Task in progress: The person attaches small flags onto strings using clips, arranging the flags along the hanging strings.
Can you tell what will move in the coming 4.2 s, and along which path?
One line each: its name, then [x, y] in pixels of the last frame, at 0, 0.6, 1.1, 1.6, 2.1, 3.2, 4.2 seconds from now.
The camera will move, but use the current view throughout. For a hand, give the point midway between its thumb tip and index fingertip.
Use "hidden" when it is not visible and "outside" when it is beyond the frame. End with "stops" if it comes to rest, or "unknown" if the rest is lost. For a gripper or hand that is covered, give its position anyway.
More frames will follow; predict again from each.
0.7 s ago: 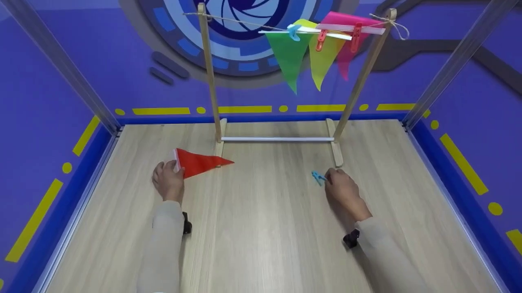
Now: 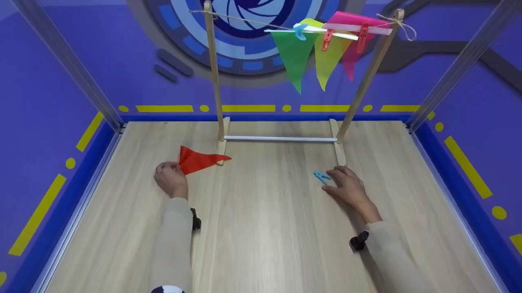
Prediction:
red triangular flag: [197, 160] [191, 164] [198, 165] [201, 163] [199, 159] [198, 155] [215, 141]
left hand: [182, 169] [176, 161] [181, 159] [188, 158] [188, 149] [192, 145] [208, 137]

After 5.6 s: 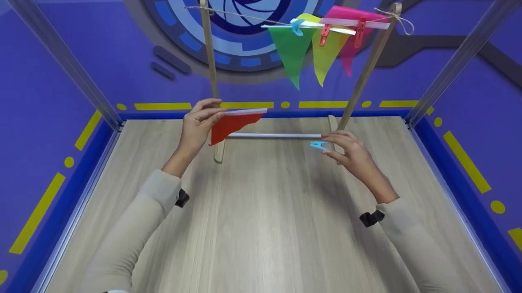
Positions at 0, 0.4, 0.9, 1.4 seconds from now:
red triangular flag: [233, 123] [237, 111] [242, 106] hidden
blue clothespin: [319, 146] [321, 132] [322, 120] hidden
left hand: [228, 115] [231, 101] [237, 93] unknown
right hand: [325, 149] [326, 138] [327, 126] unknown

